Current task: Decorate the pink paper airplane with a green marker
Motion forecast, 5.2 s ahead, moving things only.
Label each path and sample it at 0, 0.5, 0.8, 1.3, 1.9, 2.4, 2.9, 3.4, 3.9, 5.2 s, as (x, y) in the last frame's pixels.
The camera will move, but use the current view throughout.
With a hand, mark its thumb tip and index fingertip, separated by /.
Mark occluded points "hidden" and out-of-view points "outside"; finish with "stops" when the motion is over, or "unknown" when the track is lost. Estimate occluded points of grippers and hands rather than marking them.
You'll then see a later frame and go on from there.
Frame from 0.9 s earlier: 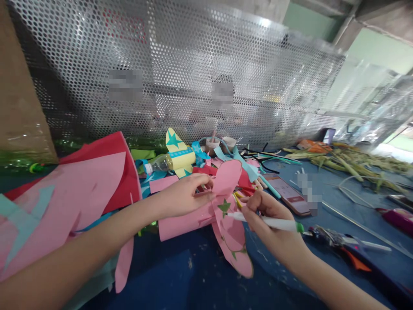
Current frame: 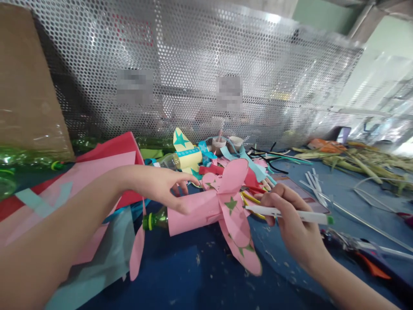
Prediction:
pink paper bottle airplane: (208, 208) (208, 199) (207, 205) (211, 214) stops
white marker with green end: (290, 214) (290, 214) (287, 209) (280, 216) (275, 214) (274, 213) (274, 215) (275, 215) stops
left hand: (189, 213)/(201, 187) (187, 203)/(199, 188) (182, 214)/(196, 191) (229, 201)/(220, 185) (227, 206)/(218, 194) (225, 206)/(216, 194) (226, 206)/(220, 194) (225, 207)/(217, 194) stops
right hand: (268, 190)/(275, 215) (268, 188)/(275, 214) (265, 186)/(269, 204) (251, 207)/(266, 211) (250, 206)/(262, 211) (251, 206)/(262, 211) (251, 206)/(263, 212) (250, 202)/(267, 212) stops

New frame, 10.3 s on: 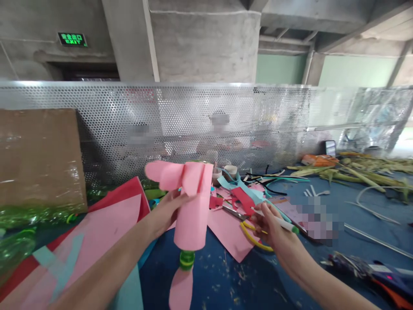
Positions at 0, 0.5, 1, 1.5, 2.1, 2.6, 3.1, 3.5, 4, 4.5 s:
pink paper bottle airplane: (194, 205) (199, 215) (222, 230) (224, 228) (223, 218) (226, 210) (226, 215) (220, 213) (214, 212) (217, 213)
white marker with green end: (277, 220) (259, 232) (257, 234) (257, 229) (252, 234) (255, 228) (259, 233) (262, 230) (260, 231) (255, 240)
left hand: (199, 193)/(196, 187) (209, 196)/(201, 189) (225, 210)/(221, 203) (222, 207)/(208, 196) (225, 215)/(204, 193) (230, 223)/(208, 194) (233, 223)/(230, 209) (227, 222)/(226, 207) (228, 224)/(223, 206) (231, 226)/(226, 204)
right hand: (258, 201)/(256, 211) (242, 221)/(238, 224) (236, 230)/(234, 220) (240, 224)/(235, 218) (233, 237)/(232, 215) (236, 228)/(236, 210) (234, 238)/(238, 214) (241, 224)/(241, 217) (239, 226)/(240, 218) (232, 248)/(234, 220)

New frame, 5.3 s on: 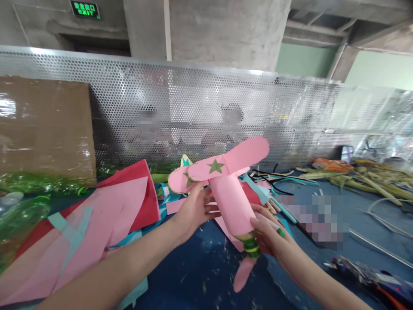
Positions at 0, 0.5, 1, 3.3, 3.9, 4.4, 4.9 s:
pink paper bottle airplane: (228, 193) (232, 191) (220, 217) (213, 229) stops
white marker with green end: (274, 226) (276, 215) (272, 221) (229, 252) (231, 248) (226, 247) (233, 250)
left hand: (207, 178)/(222, 191) (187, 172)/(195, 177) unknown
right hand: (249, 215)/(244, 208) (256, 210)/(253, 202) (253, 229)/(248, 212) (212, 240)/(218, 244) (215, 239)/(224, 244) (211, 241)/(220, 247) (218, 242)/(226, 248)

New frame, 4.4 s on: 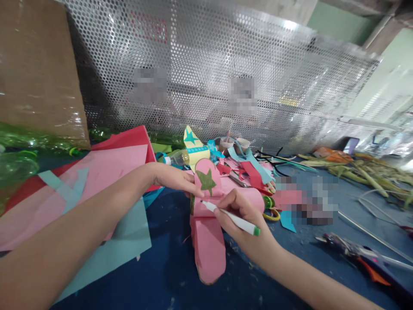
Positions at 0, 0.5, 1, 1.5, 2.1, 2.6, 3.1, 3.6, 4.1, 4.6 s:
white marker with green end: (232, 217) (239, 220) (232, 217) (247, 210) (241, 212) (248, 210) (250, 205) (255, 203) (250, 207) (255, 204)
right hand: (216, 211)/(225, 217) (223, 211)/(232, 218) (217, 210)/(225, 214) (230, 204)/(242, 209) (224, 205)/(234, 211) (230, 204)/(241, 208) (232, 198)/(243, 204) (237, 198)/(248, 203) (231, 203)/(242, 205) (237, 198)/(247, 202)

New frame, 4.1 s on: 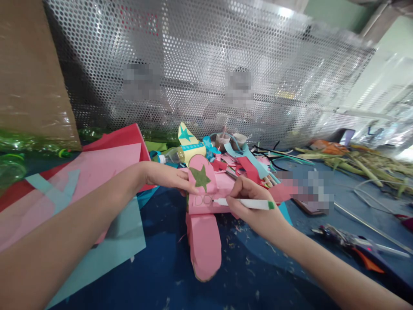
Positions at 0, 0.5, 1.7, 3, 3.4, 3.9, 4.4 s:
white marker with green end: (245, 203) (249, 200) (252, 196) (250, 199) (232, 208) (229, 207) (228, 205)
left hand: (205, 196)/(200, 197) (205, 196)/(199, 199) (203, 194)/(202, 196) (205, 192)/(201, 197) (206, 196)/(209, 196) (201, 203)/(208, 200) (197, 199)/(206, 201)
right hand: (226, 200)/(237, 202) (231, 195)/(242, 199) (237, 194)/(245, 195) (231, 192)/(241, 198) (216, 205)/(222, 206) stops

